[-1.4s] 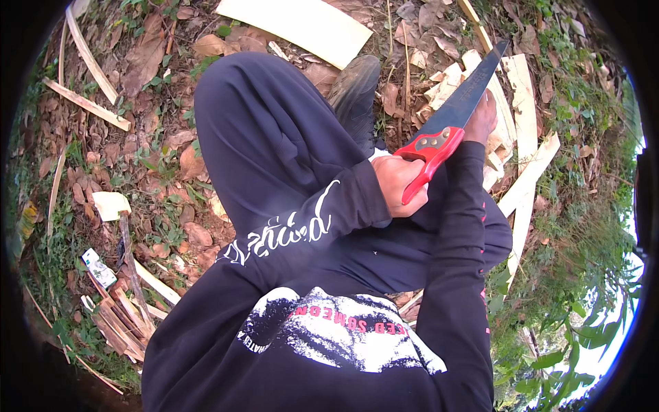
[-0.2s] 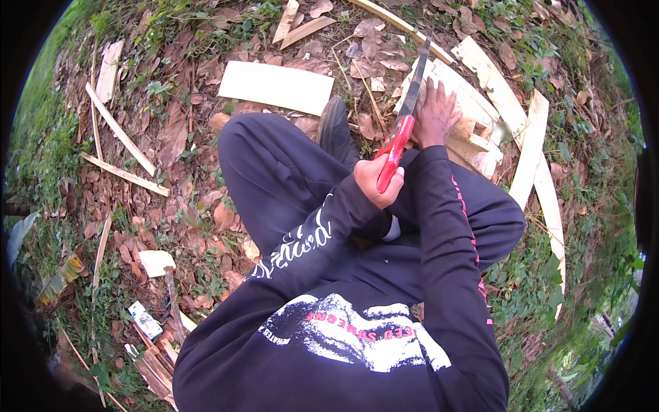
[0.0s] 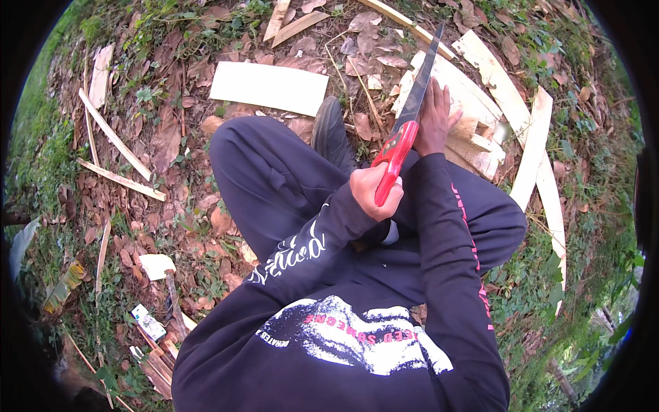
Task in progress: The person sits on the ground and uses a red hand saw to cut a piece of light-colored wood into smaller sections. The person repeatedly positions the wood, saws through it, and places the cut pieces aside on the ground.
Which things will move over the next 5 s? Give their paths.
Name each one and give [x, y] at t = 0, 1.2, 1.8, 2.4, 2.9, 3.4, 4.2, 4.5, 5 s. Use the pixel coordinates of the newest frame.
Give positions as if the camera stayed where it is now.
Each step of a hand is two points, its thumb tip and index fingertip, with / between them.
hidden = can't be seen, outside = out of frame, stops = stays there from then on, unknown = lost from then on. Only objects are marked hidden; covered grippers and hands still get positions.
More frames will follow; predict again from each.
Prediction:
hand saw with red handle: [411, 111] [404, 110] [376, 93] [355, 92] [367, 95] [375, 101] [421, 122] [418, 129] [405, 99]
short light wood board: [432, 93] [431, 95] [423, 95] [425, 99] [445, 104] [456, 102] [460, 111] [462, 111] [458, 107]
left hand: [396, 179]/[395, 174] [387, 174]/[391, 161] [368, 159]/[361, 164] [360, 142]/[354, 148] [367, 150]/[360, 154] [372, 158]/[363, 162] [395, 192]/[394, 186] [394, 203]/[390, 194] [383, 173]/[383, 166]
right hand: [415, 101]/[424, 77] [421, 99]/[424, 74] [418, 97]/[423, 75] [433, 113]/[436, 96] [454, 108]/[464, 105] [463, 109]/[468, 96] [467, 121]/[471, 109] [468, 120]/[473, 109] [465, 119]/[468, 105]

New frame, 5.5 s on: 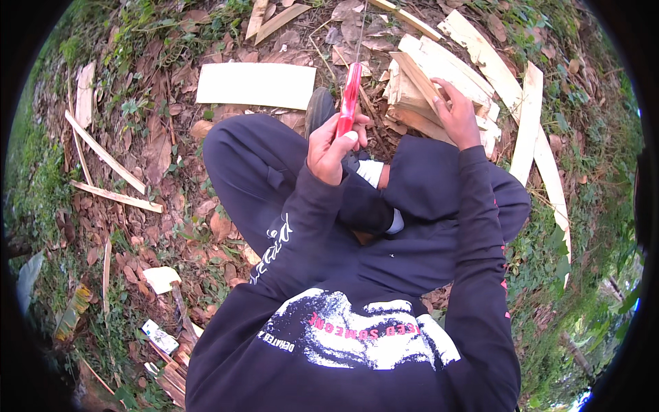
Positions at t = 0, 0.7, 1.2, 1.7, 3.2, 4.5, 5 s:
hand saw with red handle: [356, 67] [356, 80] [357, 78] hidden [360, 79] [361, 82] [365, 85]
short light wood board: [420, 80] [425, 84] [425, 80] [426, 77] [444, 87] [419, 94] [415, 90]
right hand: [437, 97]/[433, 82] [440, 92]/[441, 75] [439, 92]/[440, 75] [430, 100]/[428, 81] [472, 112]/[459, 86] [420, 117]/[428, 95] [420, 96]/[434, 84]

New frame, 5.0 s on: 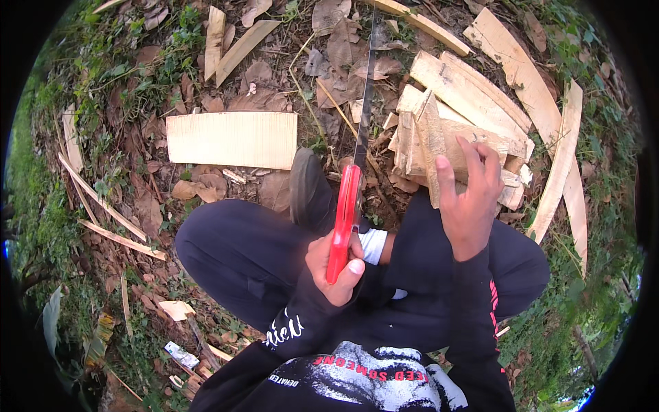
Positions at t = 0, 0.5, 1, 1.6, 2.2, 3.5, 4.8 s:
hand saw with red handle: [359, 149] [384, 154] [394, 162] [401, 167] [412, 152] [424, 95] [408, 155]
short light wood board: [432, 146] [439, 120] [435, 120] [439, 127] [437, 125] [433, 117] [440, 115]
left hand: [361, 263]/[357, 252] [358, 276]/[358, 253] [362, 274]/[367, 248] [369, 277]/[371, 252] [376, 254]/[382, 227] [395, 204]/[392, 199] [372, 251]/[372, 243]
right hand: [439, 159]/[461, 134] [427, 96]/[427, 98] [426, 92]/[426, 103] [423, 94]/[421, 99] [420, 97]/[419, 94] [420, 91]/[420, 99] [430, 84]/[432, 99]

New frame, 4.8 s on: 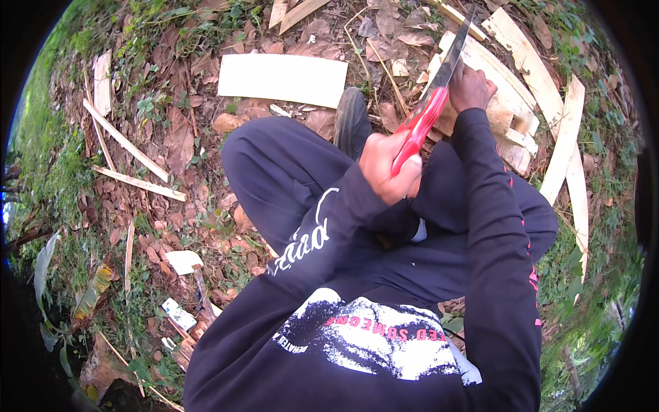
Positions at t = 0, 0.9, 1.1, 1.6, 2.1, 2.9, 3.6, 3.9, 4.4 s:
hand saw with red handle: [441, 84] [436, 98] [449, 57] [438, 93] [447, 74] [451, 46] [431, 107] [429, 110] [452, 41]
left hand: [412, 157]/[410, 155] [419, 161]/[423, 155] [436, 126]/[437, 125] [410, 167]/[408, 164] [419, 147]/[418, 150] [441, 108]/[438, 117] [406, 182]/[414, 171] [414, 174]/[420, 158] [434, 112]/[431, 123]

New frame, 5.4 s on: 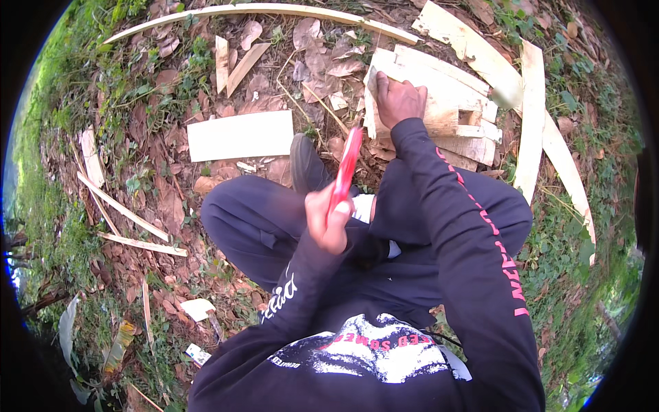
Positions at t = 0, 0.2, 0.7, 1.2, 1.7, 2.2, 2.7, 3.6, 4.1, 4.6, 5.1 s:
hand saw with red handle: [358, 122] [362, 86] [358, 130] [362, 77] [359, 58] [356, 63] [355, 49] outside outside [508, 15] [525, 6]
short light wood board: [393, 101] [391, 97] [402, 94] [375, 96] [356, 89] [343, 77] [345, 72] [370, 18] [406, 8] [467, 23] [476, 26]
left hand: [347, 190]/[357, 179] [357, 154]/[362, 154] [349, 196]/[356, 183] [366, 137]/[371, 141] [357, 129]/[355, 129] [348, 86]/[344, 94] [334, 51]/[329, 72] outside/[342, 9] outside/[438, 11] [552, 22]/[527, 39] [577, 21]/[555, 31]
right hand: [374, 79]/[382, 94] [375, 83]/[378, 83] [376, 72]/[386, 88] [387, 83]/[389, 86] [485, 298]/[495, 268] [510, 304]/[501, 288] [505, 317]/[505, 307] [428, 309]/[439, 314] [428, 311]/[439, 316] [426, 309]/[439, 314] [430, 306]/[445, 306]

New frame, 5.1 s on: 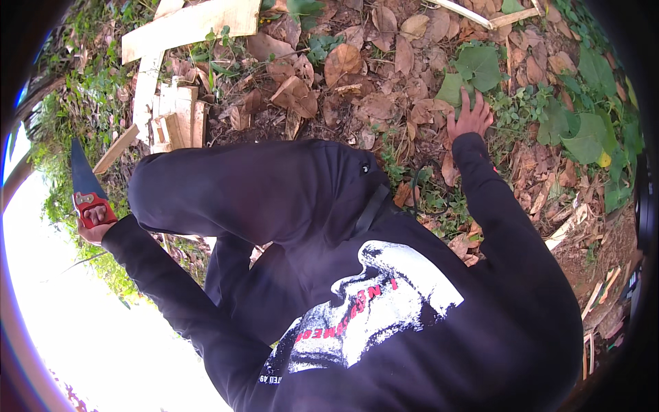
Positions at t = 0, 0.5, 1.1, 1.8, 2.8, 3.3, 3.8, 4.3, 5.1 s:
hand saw with red handle: [88, 187] [67, 160] [39, 200] [45, 191] [153, 225] [180, 231] [180, 231] [180, 231] hidden
short light wood board: [116, 149] [100, 112] [71, 155] [73, 144] [162, 154] [162, 154] [165, 174] [194, 274] [144, 232]
wide pale wood plank: [164, 166] [164, 166] [164, 166] [164, 166] [164, 166] [164, 166] [164, 166] [181, 126] [164, 180]
left hand: [77, 217]/[86, 212] [54, 199]/[63, 187] [23, 240]/[32, 229] [30, 228]/[37, 220] [167, 238]/[168, 239] [166, 196]/[162, 196] [174, 184]/[169, 183] [199, 287]/[200, 282] [140, 242]/[140, 238]
right hand: [453, 111]/[463, 88] [452, 110]/[462, 89] [450, 112]/[459, 92] [457, 116]/[467, 96] outside [131, 121]/[127, 120] [166, 105]/[157, 96] [196, 99]/[211, 78] [173, 154]/[175, 147]

